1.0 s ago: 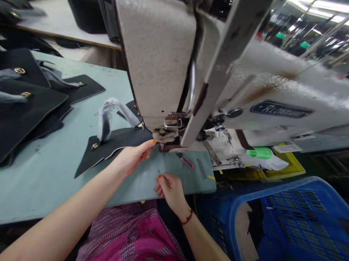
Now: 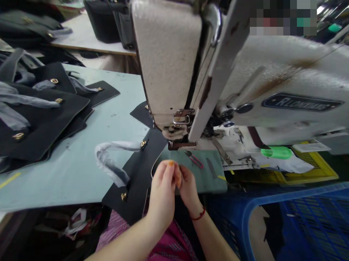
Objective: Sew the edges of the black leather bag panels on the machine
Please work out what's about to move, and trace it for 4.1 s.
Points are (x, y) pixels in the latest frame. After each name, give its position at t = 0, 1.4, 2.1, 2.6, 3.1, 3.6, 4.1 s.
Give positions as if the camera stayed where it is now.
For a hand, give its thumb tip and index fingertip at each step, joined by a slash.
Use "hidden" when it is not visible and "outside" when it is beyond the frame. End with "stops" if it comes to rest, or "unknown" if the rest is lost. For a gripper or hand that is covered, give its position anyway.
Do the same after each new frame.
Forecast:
black leather bag panel with wrapped handle: (139, 176) (141, 186) (166, 174) (160, 194) (161, 199) (160, 193) (158, 184)
left hand: (173, 162)/(175, 171) (165, 142)/(168, 131) (156, 138)/(159, 134) (158, 171)/(157, 163) (162, 170)/(157, 165) (163, 165)/(158, 161) (163, 152)/(159, 148)
right hand: (176, 167)/(171, 172) (163, 147)/(168, 162) (172, 164)/(180, 173) (166, 183)/(166, 177) (171, 181)/(172, 195) (170, 175)/(171, 188) (169, 162)/(166, 172)

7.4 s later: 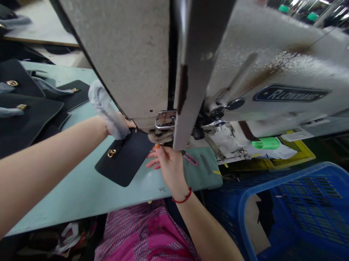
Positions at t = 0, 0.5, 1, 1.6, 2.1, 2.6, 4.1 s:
black leather bag panel with wrapped handle: (130, 151) (129, 148) (142, 157) (145, 156) (144, 155) (144, 152) (149, 154)
right hand: (157, 143)/(150, 153) (153, 153)/(146, 159) (159, 147)/(158, 163) (153, 154)/(157, 168) (154, 151)/(160, 164) (154, 149)/(163, 163) (168, 145)/(178, 156)

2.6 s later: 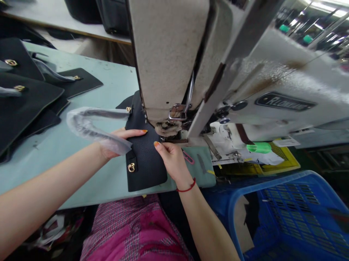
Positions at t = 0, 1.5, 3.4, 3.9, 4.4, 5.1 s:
left hand: (145, 135)/(151, 131) (152, 145)/(152, 139) unknown
right hand: (156, 143)/(162, 157) (169, 141)/(178, 152) (162, 152)/(157, 160) (163, 160)/(153, 163) (161, 164)/(158, 176) (162, 155)/(161, 165)

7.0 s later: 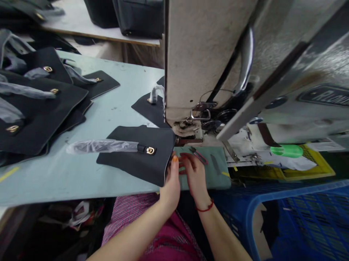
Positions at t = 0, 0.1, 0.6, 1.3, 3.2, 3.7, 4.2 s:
black leather bag panel with wrapped handle: (139, 152) (139, 152) (141, 151) (138, 154) (130, 138) (119, 140) hidden
left hand: (174, 170)/(168, 160) (157, 183)/(153, 170) (152, 161)/(161, 132) (160, 162)/(161, 132) unknown
right hand: (183, 157)/(178, 158) (182, 150)/(179, 158) (168, 149)/(174, 165) (175, 144)/(183, 159) (176, 137)/(168, 149) (175, 136)/(168, 148) (175, 160)/(168, 167)

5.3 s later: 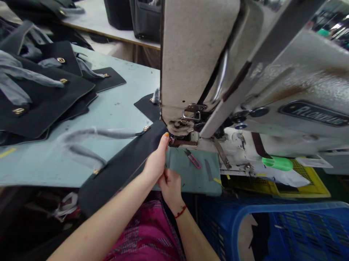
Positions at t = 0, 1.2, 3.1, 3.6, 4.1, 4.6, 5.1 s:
black leather bag panel with wrapped handle: (124, 165) (132, 187) (159, 182) (142, 181) (123, 180) (147, 108) (147, 108)
black leather bag panel with wrapped handle: (43, 100) (43, 100) (43, 100) (43, 100) (43, 100) (62, 104) (123, 165)
left hand: (167, 137)/(170, 146) (168, 138)/(171, 136) (152, 150)/(157, 136) unknown
right hand: (161, 174)/(158, 180) (163, 142)/(166, 158) unknown

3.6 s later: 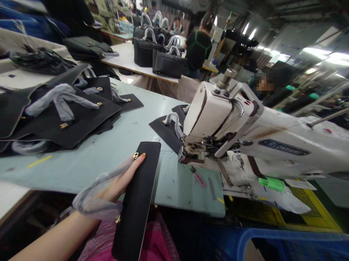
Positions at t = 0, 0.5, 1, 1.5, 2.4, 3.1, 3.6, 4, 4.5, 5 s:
black leather bag panel with wrapped handle: (153, 195) (137, 192) (164, 130) (164, 130) (164, 130) hidden hidden hidden hidden hidden
black leather bag panel with wrapped handle: (71, 116) (71, 116) (91, 121) (136, 178) (138, 161) (165, 139) (167, 141) (168, 141) (165, 139) (163, 139)

